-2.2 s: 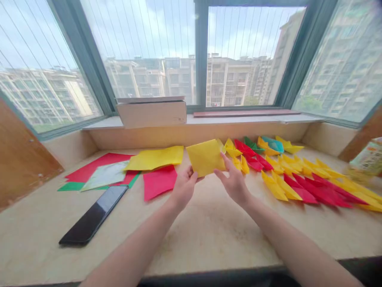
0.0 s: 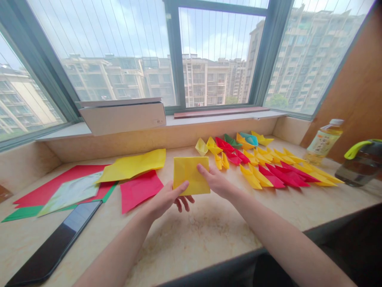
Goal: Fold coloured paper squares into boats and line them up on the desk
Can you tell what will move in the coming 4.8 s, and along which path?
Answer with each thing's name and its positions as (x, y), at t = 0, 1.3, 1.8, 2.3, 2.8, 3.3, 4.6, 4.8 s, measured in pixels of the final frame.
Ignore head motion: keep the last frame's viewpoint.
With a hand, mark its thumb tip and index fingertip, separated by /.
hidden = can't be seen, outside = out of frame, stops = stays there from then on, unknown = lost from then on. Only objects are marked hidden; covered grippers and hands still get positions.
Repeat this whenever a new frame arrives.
folded yellow paper: (192, 175) (184, 166) (189, 173) (189, 171) (192, 172) (191, 175) (192, 185) (189, 185)
left hand: (191, 183)/(192, 195) (172, 168)/(169, 156) (179, 173)/(181, 169) (181, 176)/(184, 171) (180, 179)/(185, 176) (177, 174)/(180, 180) (191, 181)/(189, 181) (188, 176)/(186, 178)
right hand: (197, 166)/(190, 173) (193, 175)/(190, 166) (199, 169)/(195, 170) (201, 166)/(200, 167) (200, 165)/(202, 171) (202, 165)/(201, 170) (196, 170)/(197, 164) (194, 172)/(194, 156)

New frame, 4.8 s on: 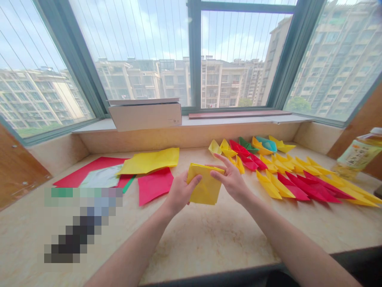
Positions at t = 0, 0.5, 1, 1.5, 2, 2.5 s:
folded yellow paper: (205, 184) (203, 185) (206, 185) (205, 178) stops
left hand: (204, 176)/(201, 177) (201, 175)/(203, 179) (198, 174)/(192, 161) (199, 179)/(198, 165) (196, 176)/(194, 163) (197, 177)/(197, 164)
right hand: (211, 172)/(210, 156) (212, 173)/(204, 180) (212, 169)/(212, 182) (207, 177)/(203, 176) (202, 183)/(198, 176) (206, 180)/(198, 175)

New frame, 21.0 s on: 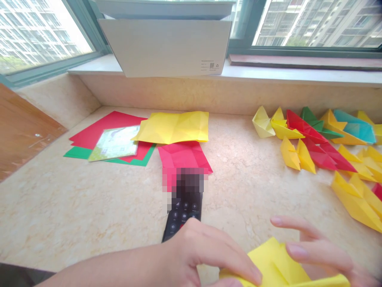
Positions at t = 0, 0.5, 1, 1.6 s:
folded yellow paper: (281, 268) (275, 259) (268, 244) (255, 169)
left hand: outside outside/(269, 271) (244, 262)/(255, 264) (233, 178)/(242, 177)

